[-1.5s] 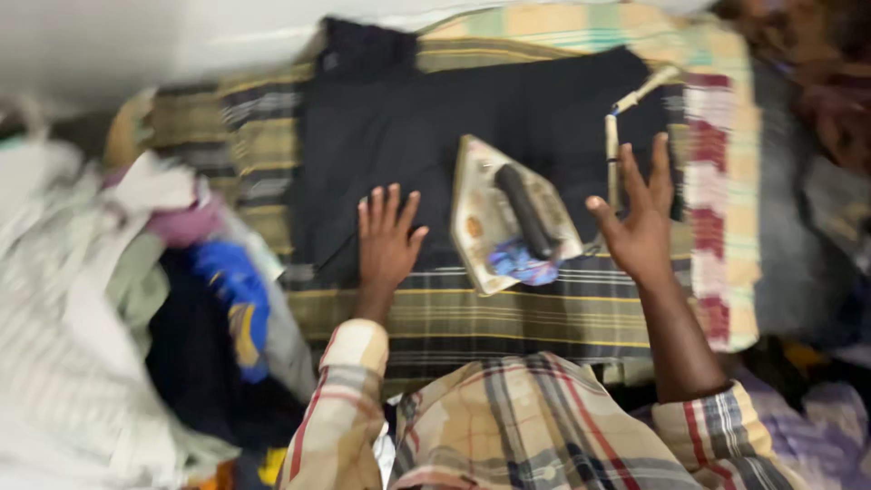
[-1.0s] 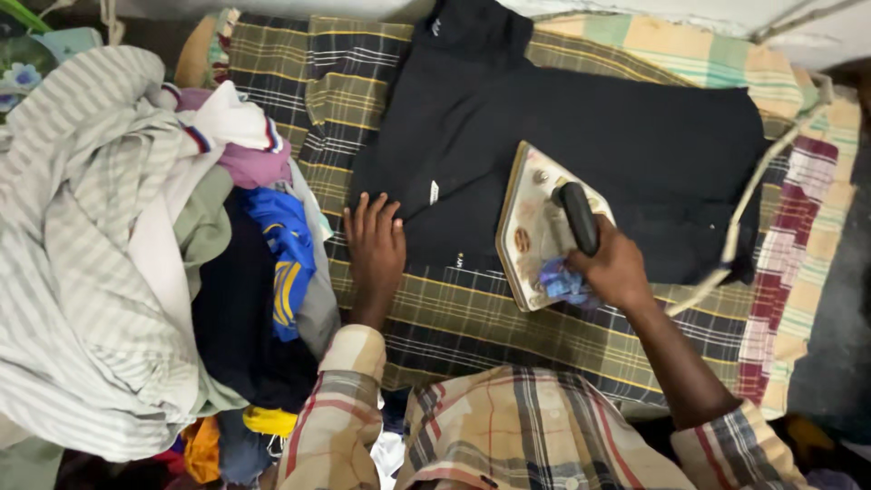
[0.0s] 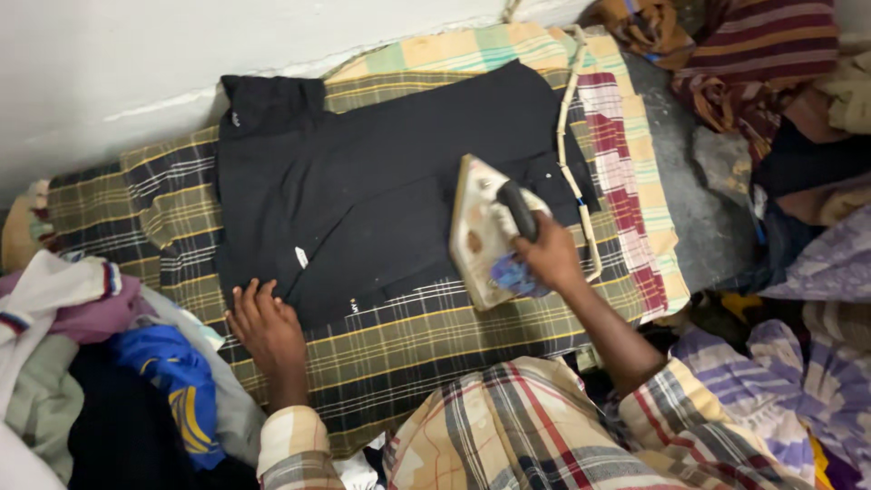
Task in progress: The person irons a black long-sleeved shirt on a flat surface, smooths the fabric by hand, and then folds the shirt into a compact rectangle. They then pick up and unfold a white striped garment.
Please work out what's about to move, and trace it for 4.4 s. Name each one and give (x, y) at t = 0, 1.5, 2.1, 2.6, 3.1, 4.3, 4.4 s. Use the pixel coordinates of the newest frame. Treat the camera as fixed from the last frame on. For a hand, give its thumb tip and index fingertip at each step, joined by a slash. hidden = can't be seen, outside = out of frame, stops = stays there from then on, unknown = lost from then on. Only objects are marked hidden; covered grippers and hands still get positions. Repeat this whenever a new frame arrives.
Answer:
metal iron with black handle: (499, 231) (546, 228) (546, 228) (567, 219) (649, 219) (673, 154) (673, 154)
left hand: (278, 298)/(270, 283) (363, 262)/(341, 240) (360, 262)/(342, 241) (359, 261)/(339, 240) (359, 259)/(341, 237) (270, 321)/(270, 327) (270, 322)/(265, 326)
right hand: (512, 241)/(524, 219) (617, 185)/(621, 184) (597, 216)/(604, 210) (581, 210)/(591, 198) (683, 196)/(689, 195) (555, 181)/(581, 181) (561, 182)/(576, 186)

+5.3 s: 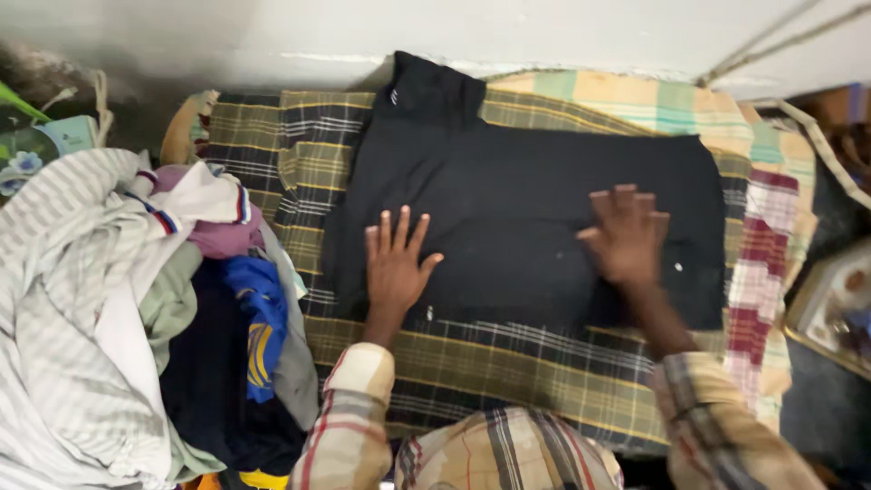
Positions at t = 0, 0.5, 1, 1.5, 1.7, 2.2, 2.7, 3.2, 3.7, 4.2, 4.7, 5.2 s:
black long-sleeved shirt: (524, 220) (529, 226) (523, 223) (530, 242) (534, 242) (518, 255) (520, 252) (530, 261) (530, 261) (525, 267) (514, 305) (530, 314)
left hand: (441, 252)/(421, 211) (375, 141)/(358, 137) (367, 137)/(365, 141) (366, 177)/(362, 172) (419, 113)/(397, 117) (367, 309)/(379, 293) (369, 177)/(354, 186) (443, 189)/(416, 168) (405, 207)/(370, 181) (419, 357)/(401, 350) (473, 378)/(453, 347) (499, 360)/(497, 339)
right hand: (588, 229)/(607, 191) (672, 152)/(681, 146) (690, 166)/(694, 169) (671, 265)/(666, 261) (674, 268)/(667, 261) (671, 263)/(662, 259) (672, 261)/(669, 259) (546, 244)/(563, 214) (710, 230)/(746, 205) (449, 378)/(438, 338) (504, 342)/(496, 324) (521, 354)/(522, 315)

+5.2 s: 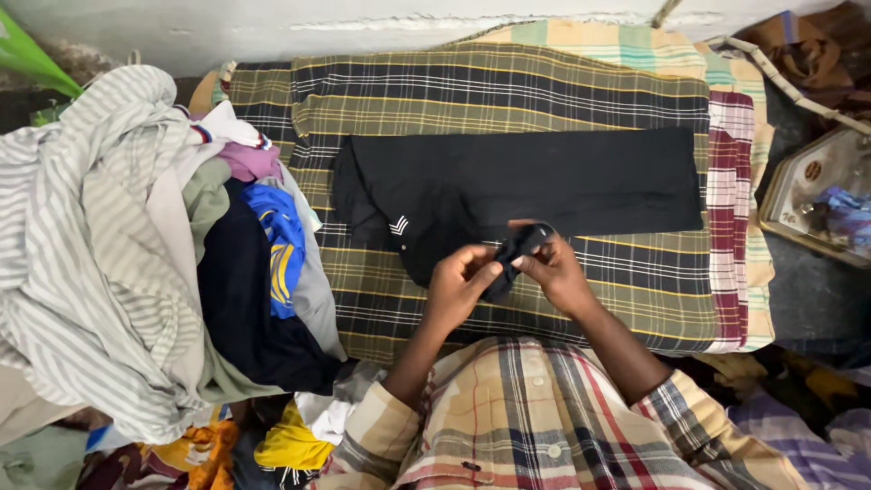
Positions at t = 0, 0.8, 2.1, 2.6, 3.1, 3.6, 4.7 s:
left hand: (495, 265)/(493, 250) (504, 284)/(503, 258) (505, 285)/(495, 255) (505, 288)/(497, 273) (489, 271)/(474, 263) (472, 263)/(476, 232) (477, 275)/(472, 225)
right hand: (515, 260)/(514, 227) (521, 258)/(519, 233) (522, 261)/(523, 235) (529, 267)/(527, 245) (542, 254)/(541, 233) (536, 253)/(536, 227) (541, 263)/(538, 257)

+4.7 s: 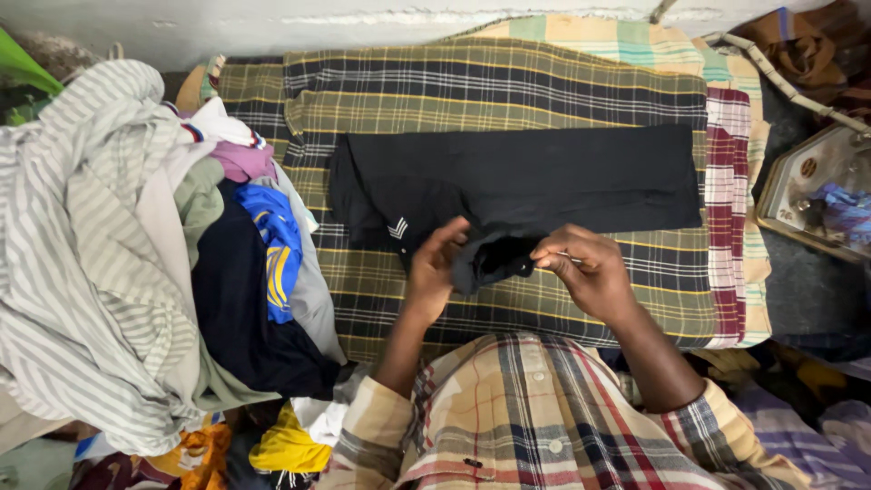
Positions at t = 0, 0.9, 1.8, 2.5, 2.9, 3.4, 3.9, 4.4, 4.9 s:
left hand: (475, 274)/(469, 224) (506, 240)/(507, 246) (500, 245)/(494, 202) (405, 160)/(394, 169) (421, 158)/(402, 170) (427, 162)/(407, 173) (439, 157)/(420, 159) (444, 151)/(432, 155) (509, 176)/(492, 155)
right hand: (539, 261)/(537, 255) (557, 213)/(584, 217) (635, 209)/(644, 196) (693, 157)/(693, 150) (644, 155)/(659, 159) (676, 143)/(686, 146) (655, 133)/(667, 128) (483, 233)/(479, 219) (621, 154)/(628, 155)

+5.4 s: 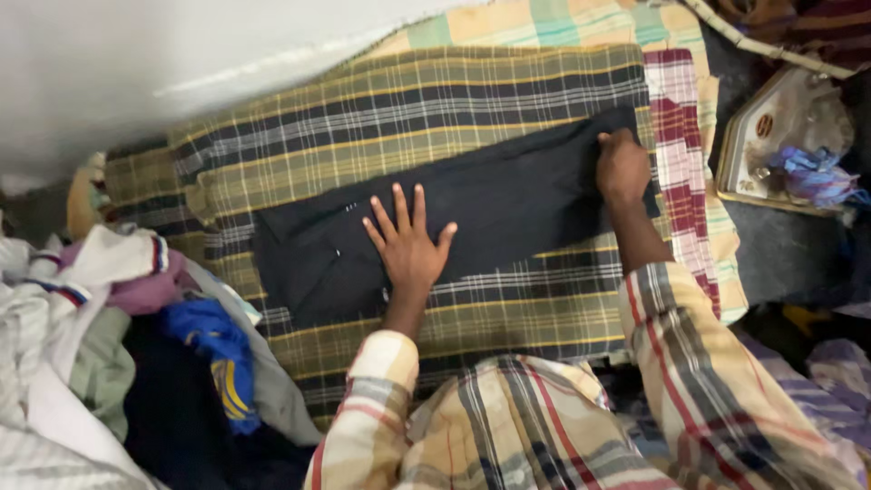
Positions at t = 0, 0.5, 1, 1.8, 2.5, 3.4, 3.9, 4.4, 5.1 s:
metal iron with black handle: (785, 140) (785, 140) (785, 140) (785, 140) (785, 140) (785, 140) (785, 140) (785, 140) (751, 192)
black long-sleeved shirt: (456, 218) (448, 223) (443, 225) (442, 223) (428, 228) (438, 231) stops
left hand: (453, 226)/(416, 189) (463, 228)/(447, 186) (472, 227)/(452, 188) (475, 226)/(454, 186) (552, 186)/(548, 167) (551, 202)/(556, 168) (385, 242)/(355, 205) (417, 242)/(380, 211) (409, 240)/(370, 208)
right hand: (603, 133)/(612, 144) (459, 225)/(459, 213) (564, 147)/(570, 136) (574, 134)/(594, 139) (580, 211)/(584, 187) (531, 181)/(544, 146) (514, 189)/(536, 136) (545, 190)/(564, 141) (748, 252)/(753, 231)

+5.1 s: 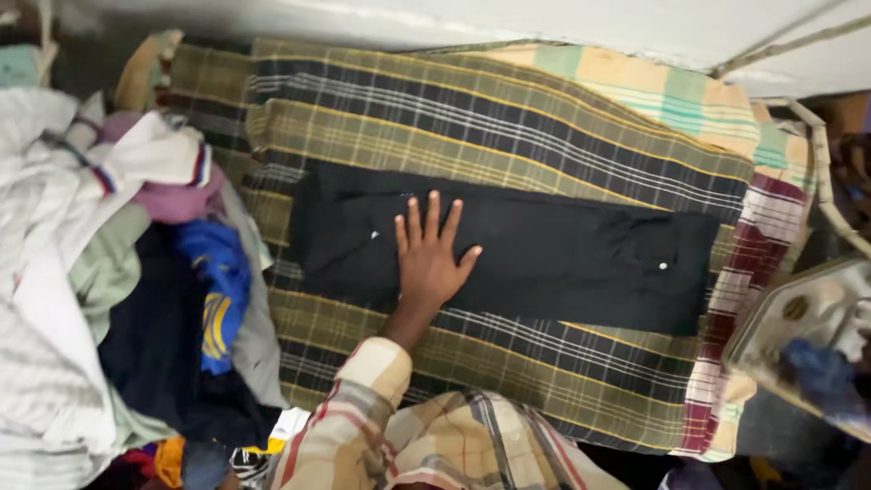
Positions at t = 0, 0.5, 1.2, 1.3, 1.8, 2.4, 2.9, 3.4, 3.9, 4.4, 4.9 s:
metal iron with black handle: (814, 340) (486, 284) (431, 252) (431, 253) (416, 250) (548, 277) (552, 271) (520, 258) (488, 280) (568, 283) (613, 278)
left hand: (477, 250)/(455, 204) (389, 223)/(368, 188) (352, 200)/(357, 196) (353, 197)/(359, 194) (345, 207)/(333, 190) (339, 197)/(328, 177) (460, 213)/(448, 194) (448, 218)/(438, 202) (400, 210)/(395, 178) (397, 204)/(395, 174) (398, 202)/(395, 171)
right hand: (792, 397)/(801, 377) (523, 304)/(527, 307) (459, 284)/(466, 282) (459, 286)/(466, 282) (430, 269)/(440, 265) (573, 286)/(576, 289) (573, 279)/(573, 289) (535, 277)/(537, 283) (503, 303)/(506, 298) (583, 298)/(584, 302) (625, 284)/(627, 292)

